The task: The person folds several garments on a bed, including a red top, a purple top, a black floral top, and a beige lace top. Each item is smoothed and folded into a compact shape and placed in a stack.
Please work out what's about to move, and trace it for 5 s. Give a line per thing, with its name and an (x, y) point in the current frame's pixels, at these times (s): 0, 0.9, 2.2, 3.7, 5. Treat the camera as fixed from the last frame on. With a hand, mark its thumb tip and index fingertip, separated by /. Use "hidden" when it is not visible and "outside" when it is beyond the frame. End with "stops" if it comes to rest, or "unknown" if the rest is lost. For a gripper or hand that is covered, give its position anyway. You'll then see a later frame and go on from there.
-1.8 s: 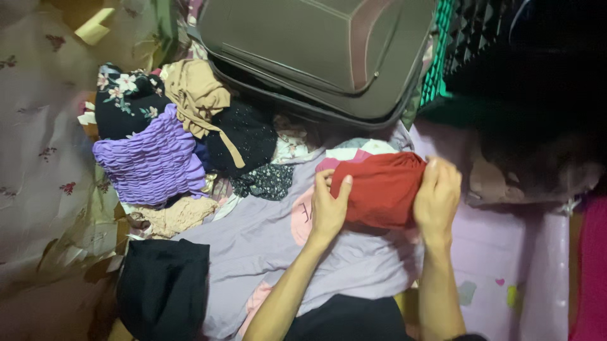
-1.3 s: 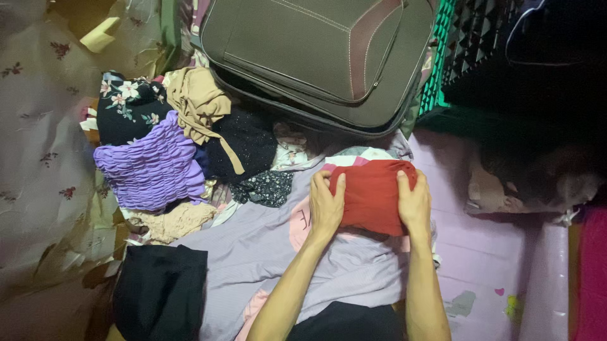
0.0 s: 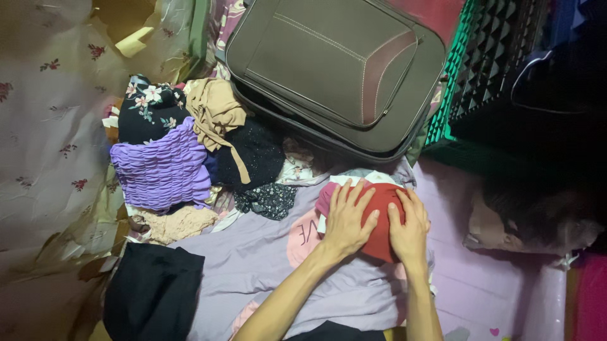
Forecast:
red top: (379, 218) (382, 224) (280, 307) stops
purple smocked top: (161, 169) (161, 169) (161, 169) (138, 210) (121, 337)
left hand: (377, 214)/(371, 189) (371, 206)/(368, 187) (228, 222)/(215, 213) (88, 276)/(104, 266) outside
right hand: (391, 206)/(398, 191) (396, 211)/(405, 194) (319, 218)/(321, 202) (66, 240)/(74, 240) outside

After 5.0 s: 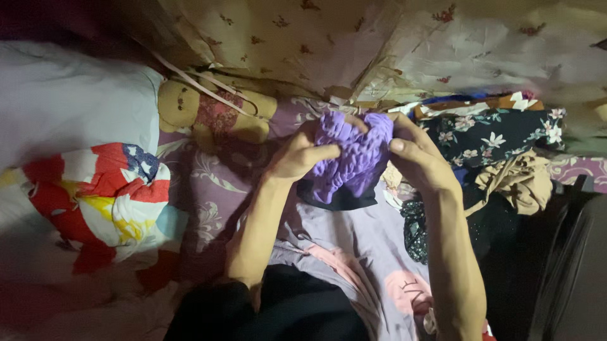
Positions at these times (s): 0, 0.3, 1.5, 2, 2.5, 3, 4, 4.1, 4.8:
purple smocked top: (351, 154) (365, 149) (382, 150) (378, 149) (421, 182) (464, 231) (511, 311) (509, 314) (500, 320)
left hand: (334, 156)/(352, 137) (347, 152)/(360, 108) (375, 142)/(381, 130) (357, 117)/(370, 96) (431, 156)/(438, 143) (496, 215)/(498, 209) (504, 313)/(512, 310) (498, 316)/(507, 313) (483, 323)/(497, 318)
right hand: (392, 147)/(378, 126) (403, 133)/(401, 118) (428, 159)/(426, 118) (378, 177)/(372, 163) (439, 185)/(429, 171) (514, 231)/(494, 209) (542, 330)/(536, 304) (538, 333)/(531, 308) outside/(526, 322)

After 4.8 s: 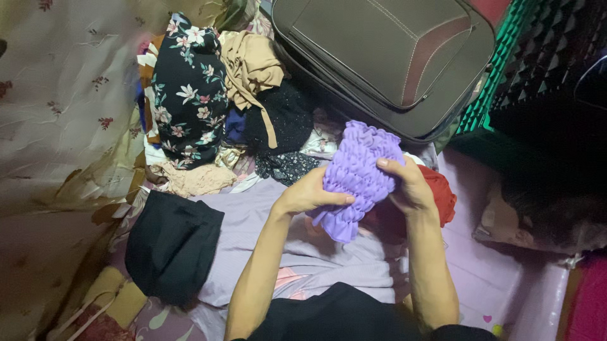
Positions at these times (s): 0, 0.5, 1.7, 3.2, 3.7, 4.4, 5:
purple smocked top: (358, 177) (354, 167) (315, 172) (413, 210) (407, 207) (385, 204) (387, 206)
left hand: (351, 203)/(359, 175) (307, 172)/(324, 160) (268, 171)/(274, 161) (383, 196)/(384, 188) (394, 195)/(396, 170) (440, 220)/(450, 187) (432, 221)/(444, 187)
right hand: (385, 161)/(371, 147) (385, 157)/(376, 141) (352, 195)/(340, 188) (465, 211)/(463, 200) (471, 211)/(494, 205) (459, 208)/(473, 193) (466, 212)/(481, 193)

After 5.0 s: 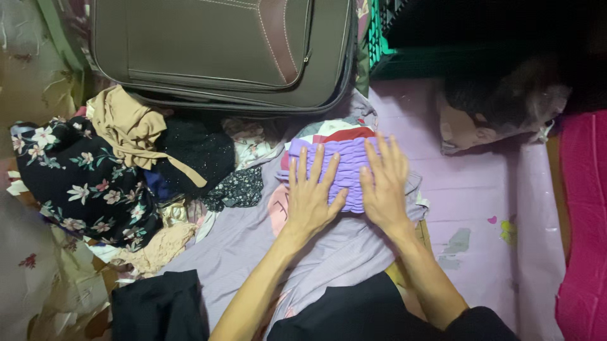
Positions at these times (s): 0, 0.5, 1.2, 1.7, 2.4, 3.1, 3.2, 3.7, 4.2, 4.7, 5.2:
red top: (347, 135) (347, 135) (353, 138) (362, 144) (358, 135) stops
purple smocked top: (337, 173) (338, 174) (345, 178) (353, 186) (352, 171) stops
dark suitcase lid: (223, 43) (223, 43) (223, 43) (223, 43) (223, 43) outside outside outside outside outside outside
pink and white folded clothes stack: (324, 130) (324, 130) (316, 135) (321, 139) (293, 147) stops
left hand: (346, 191)/(337, 155) (344, 193)/(332, 161) (296, 176)/(291, 155) (302, 180)/(293, 161) (237, 146)/(240, 137) (122, 69)/(126, 70) (118, 65)/(119, 68) (123, 58)/(136, 64) outside outside (232, 117)/(235, 109)
right hand: (366, 169)/(371, 142) (356, 169)/(366, 145) (393, 156)/(373, 152) (400, 167)/(381, 159) (384, 145)/(382, 139) (288, 62)/(305, 46) (284, 55)/(303, 37) (283, 47)/(300, 40) outside outside unknown

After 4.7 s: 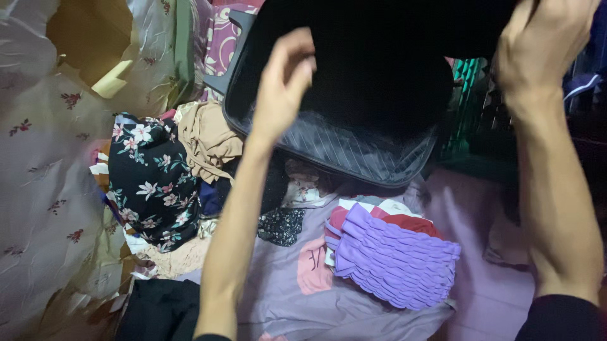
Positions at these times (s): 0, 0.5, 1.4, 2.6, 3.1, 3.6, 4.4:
red top: (412, 224) (412, 224) (408, 216) (414, 222) (406, 259) (438, 251) (441, 261)
purple smocked top: (397, 258) (397, 258) (389, 250) (392, 255) (468, 251) (479, 243) (459, 221)
dark suitcase lid: (398, 19) (347, 40) (269, 71) stops
pink and white folded clothes stack: (343, 214) (343, 214) (346, 211) (351, 217) (434, 191) (470, 191) (439, 186)
left hand: (309, 66)/(310, 42) (328, 199)/(332, 190) (356, 256)/(352, 229) (367, 258)/(365, 238) (468, 245)/(432, 194) (496, 213)/(470, 184) (464, 256)/(484, 237)

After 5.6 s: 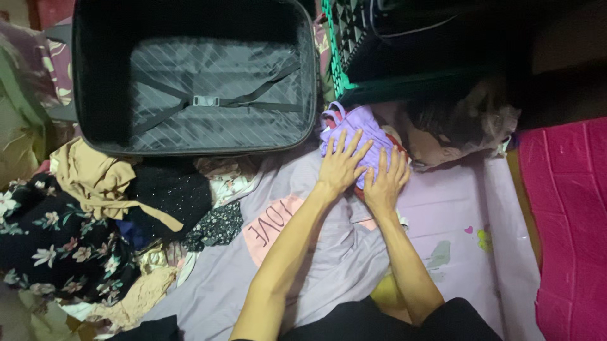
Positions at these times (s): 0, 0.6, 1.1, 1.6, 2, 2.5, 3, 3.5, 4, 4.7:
purple smocked top: (358, 144) (334, 147) stops
black floral top: (62, 242) (62, 242) (62, 242) (62, 242) (62, 242) (60, 249) (150, 250) (155, 245) (152, 244) (85, 267)
left hand: (366, 169)/(371, 140) (294, 217)/(283, 195) (180, 277)/(163, 269) (98, 297)/(75, 301) outside (69, 280)/(60, 282) (174, 291)/(166, 284) (128, 313)/(69, 331) (73, 334)/(78, 315) outside
right hand: (369, 170)/(383, 149) (331, 183)/(339, 159) (200, 235)/(192, 222) (146, 276)/(141, 264) (175, 282)/(175, 272) (157, 264)/(158, 253) (138, 263)/(138, 258) (137, 243)/(122, 251) (122, 232)/(114, 235) (139, 291)/(114, 276)

